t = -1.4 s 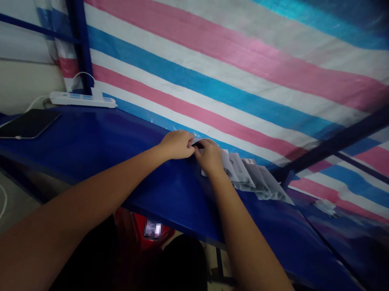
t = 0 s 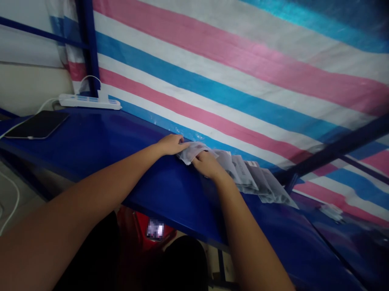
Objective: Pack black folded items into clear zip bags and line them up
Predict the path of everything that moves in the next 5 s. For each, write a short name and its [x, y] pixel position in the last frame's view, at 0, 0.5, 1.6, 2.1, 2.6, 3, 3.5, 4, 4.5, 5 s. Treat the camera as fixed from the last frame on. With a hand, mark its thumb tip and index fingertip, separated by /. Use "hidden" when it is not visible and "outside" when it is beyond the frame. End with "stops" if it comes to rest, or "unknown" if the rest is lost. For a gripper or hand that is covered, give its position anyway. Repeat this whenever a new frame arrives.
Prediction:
left hand: [190, 145]/[184, 145] [191, 145]/[184, 147] [192, 146]/[183, 147] [192, 148]/[184, 147] [194, 146]/[189, 149] [197, 145]/[192, 143] [197, 142]/[194, 138] [197, 138]/[196, 141] [194, 130]/[193, 140] [192, 127]/[189, 138]
right hand: [192, 155]/[188, 159] [192, 157]/[188, 158] [194, 150]/[193, 148] [197, 147]/[204, 146] [194, 147]/[196, 147] [194, 145]/[198, 140] [198, 142]/[198, 139] [195, 142]/[193, 139] [189, 145]/[188, 141] [185, 147]/[184, 144]

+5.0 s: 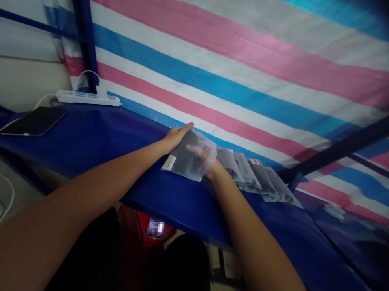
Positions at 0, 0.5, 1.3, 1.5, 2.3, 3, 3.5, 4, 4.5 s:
clear zip bag with white label: [190, 155] [190, 155] [186, 151] [185, 147] [179, 150] [181, 151] [177, 154] [174, 152] [169, 148]
black folded fabric item: [188, 154] [188, 153] [194, 151] [197, 149] [203, 148] [207, 148] [206, 149] [211, 148] [216, 146]
left hand: [193, 124]/[190, 135] [193, 125]/[190, 133] [182, 122]/[181, 127] [177, 121]/[177, 127] [173, 128]/[172, 124] [189, 140]/[190, 143] [192, 142]/[189, 144] [193, 147]/[189, 147] [190, 151]/[177, 147]
right hand: [186, 145]/[185, 142] [187, 146]/[185, 141] [190, 145]/[189, 142] [193, 143]/[191, 142] [199, 142]/[198, 142] [206, 140]/[208, 142] [206, 140]/[206, 141] unknown

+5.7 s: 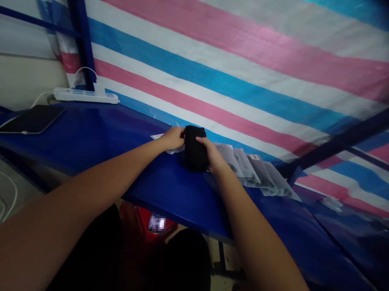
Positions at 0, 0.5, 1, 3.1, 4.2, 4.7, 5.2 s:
clear zip bag with white label: [170, 145] [177, 134] [185, 128] [211, 140] [203, 139] [195, 140] [194, 141]
black folded fabric item: [196, 149] [195, 150] [195, 154] hidden [205, 142] [202, 142] [202, 143]
left hand: [187, 140]/[188, 140] [186, 127]/[187, 127] [194, 136]/[198, 135] [207, 159]/[203, 159] [201, 156]/[197, 155] [199, 152]/[196, 151] [197, 150]/[196, 149]

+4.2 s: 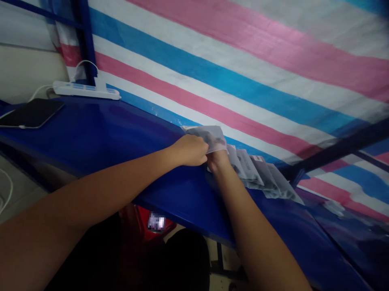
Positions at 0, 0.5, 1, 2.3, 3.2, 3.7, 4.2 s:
clear zip bag with white label: [207, 139] [198, 139] [197, 140] [197, 139] stops
black folded fabric item: [208, 141] [205, 142] [205, 143] hidden hidden [195, 140] [193, 137]
left hand: [204, 156]/[200, 154] [202, 152]/[199, 150] [200, 149]/[198, 149] [199, 152]/[196, 151] [196, 149]/[195, 147] [200, 140]/[188, 148] [186, 147]/[184, 148]
right hand: [206, 134]/[210, 134] [197, 141]/[199, 138] [194, 142]/[194, 143] [192, 145]/[192, 142] [191, 146]/[189, 142] [195, 145]/[194, 147] [189, 145]/[189, 147]

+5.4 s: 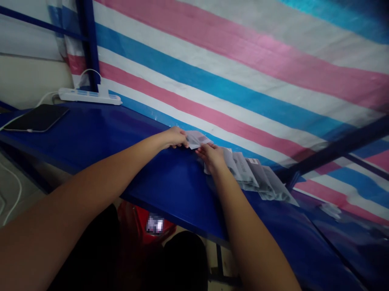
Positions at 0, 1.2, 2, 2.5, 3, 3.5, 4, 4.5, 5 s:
left hand: [189, 147]/[185, 142] [183, 137]/[179, 137] [199, 148]/[191, 146] [196, 148]/[190, 148] [194, 149]/[190, 149] stops
right hand: [202, 144]/[207, 143] [226, 142]/[229, 143] [217, 142]/[220, 142] [215, 144]/[216, 142] unknown

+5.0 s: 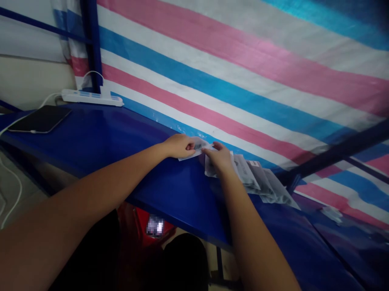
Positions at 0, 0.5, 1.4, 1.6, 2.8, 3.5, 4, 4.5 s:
right hand: [203, 149]/[213, 142] [208, 147]/[213, 143] [203, 148]/[211, 143] [204, 148]/[210, 143] [201, 148]/[208, 143] [200, 147]/[203, 146] stops

